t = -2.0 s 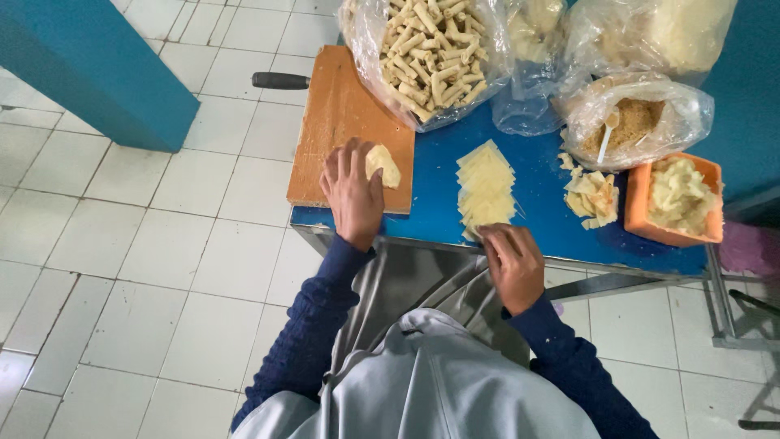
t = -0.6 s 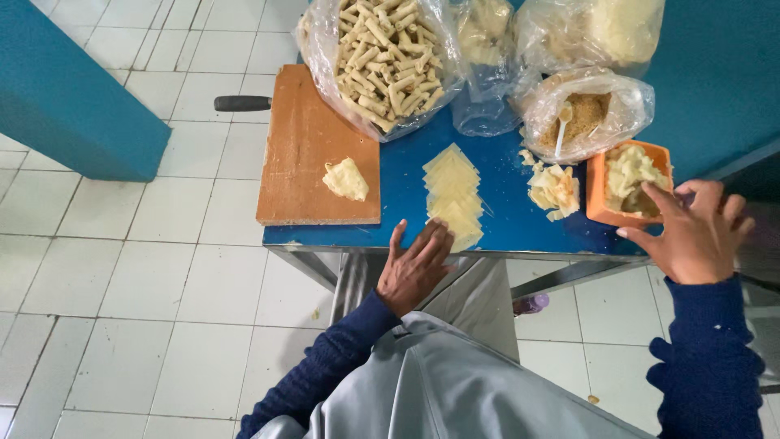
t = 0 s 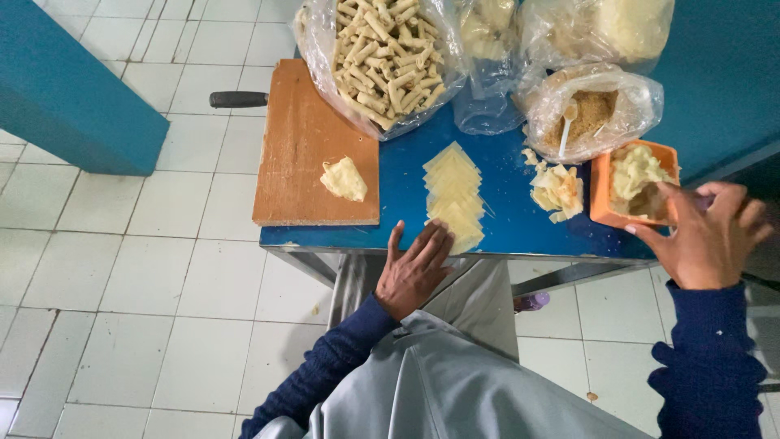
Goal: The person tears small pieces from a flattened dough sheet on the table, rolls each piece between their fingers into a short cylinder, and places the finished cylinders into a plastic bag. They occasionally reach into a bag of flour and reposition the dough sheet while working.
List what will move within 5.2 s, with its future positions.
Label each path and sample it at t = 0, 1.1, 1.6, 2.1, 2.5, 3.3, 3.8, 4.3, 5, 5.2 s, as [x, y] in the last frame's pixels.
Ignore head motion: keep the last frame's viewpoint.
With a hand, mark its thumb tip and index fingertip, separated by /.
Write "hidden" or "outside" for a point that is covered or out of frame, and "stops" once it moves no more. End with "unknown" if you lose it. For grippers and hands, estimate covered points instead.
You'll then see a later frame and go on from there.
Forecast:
dab of pale yellow paste: hidden hidden [538, 208] [454, 211] [481, 194] [455, 191] [497, 158] [639, 202] hidden hidden
right hand: [645, 237]/[677, 208] [640, 239]/[675, 223] [556, 242]/[550, 211] [491, 233]/[459, 213] [514, 222]/[480, 200] [497, 216]/[455, 190] [533, 192]/[498, 164] [623, 243]/[642, 201] [627, 240]/[643, 200] [637, 244]/[646, 210]

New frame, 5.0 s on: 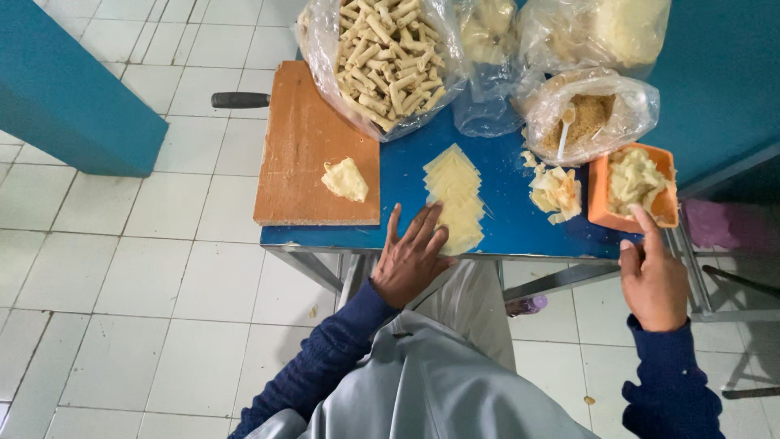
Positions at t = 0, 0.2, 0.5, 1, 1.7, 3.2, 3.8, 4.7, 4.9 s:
left hand: [454, 261]/[443, 234] [453, 263]/[443, 235] [452, 261]/[444, 233] [450, 250]/[445, 217] [450, 239]/[442, 198] [453, 218]/[443, 187] [453, 217]/[443, 182] stops
right hand: [624, 243]/[639, 203] [634, 247]/[642, 214] [639, 246]/[642, 221] [476, 208]/[457, 190] [475, 223]/[461, 188] [620, 212]/[625, 198] [601, 237]/[614, 221] [500, 171]/[457, 159] [497, 170]/[454, 156]

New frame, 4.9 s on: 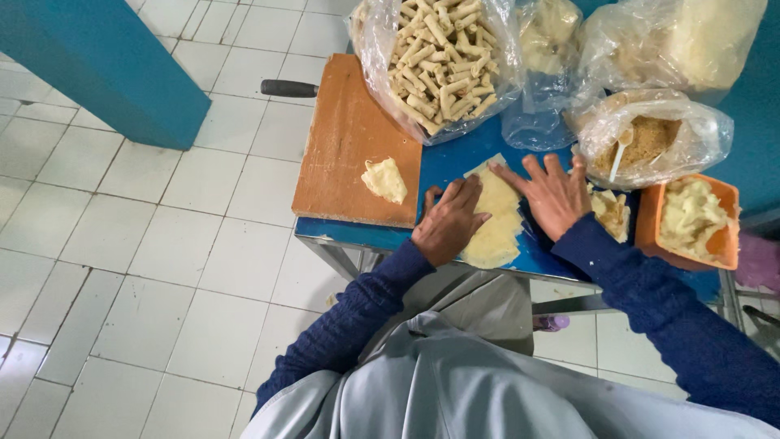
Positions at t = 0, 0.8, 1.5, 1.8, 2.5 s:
right hand: [535, 182]/[492, 163] [519, 150]/[494, 159] [508, 155]/[502, 135] [533, 186]/[496, 164] [515, 196]/[521, 169]

